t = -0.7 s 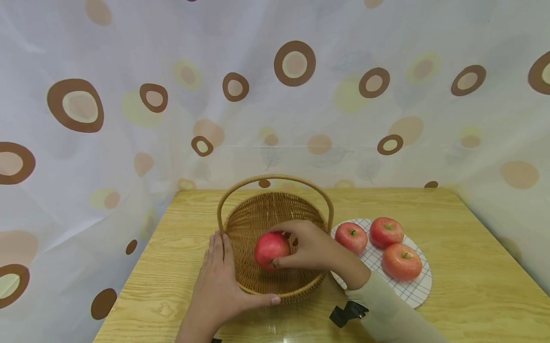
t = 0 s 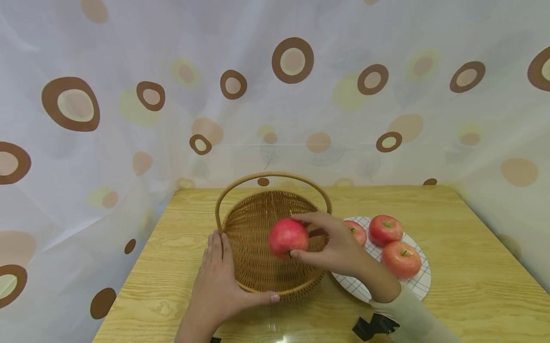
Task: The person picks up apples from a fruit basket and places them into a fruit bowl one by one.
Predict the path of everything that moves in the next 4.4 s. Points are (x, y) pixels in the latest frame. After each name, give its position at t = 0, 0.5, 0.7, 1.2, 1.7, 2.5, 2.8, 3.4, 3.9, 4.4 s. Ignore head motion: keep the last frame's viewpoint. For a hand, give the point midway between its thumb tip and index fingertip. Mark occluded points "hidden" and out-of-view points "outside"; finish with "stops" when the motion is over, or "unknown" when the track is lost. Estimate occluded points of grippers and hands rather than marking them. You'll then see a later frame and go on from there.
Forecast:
red apple: (289, 238) (308, 234) (322, 232) (348, 234) (358, 257) (356, 270) stops
right hand: (297, 234) (318, 230) (331, 230) (357, 231) (363, 248) (358, 259) (358, 262) (361, 256) stops

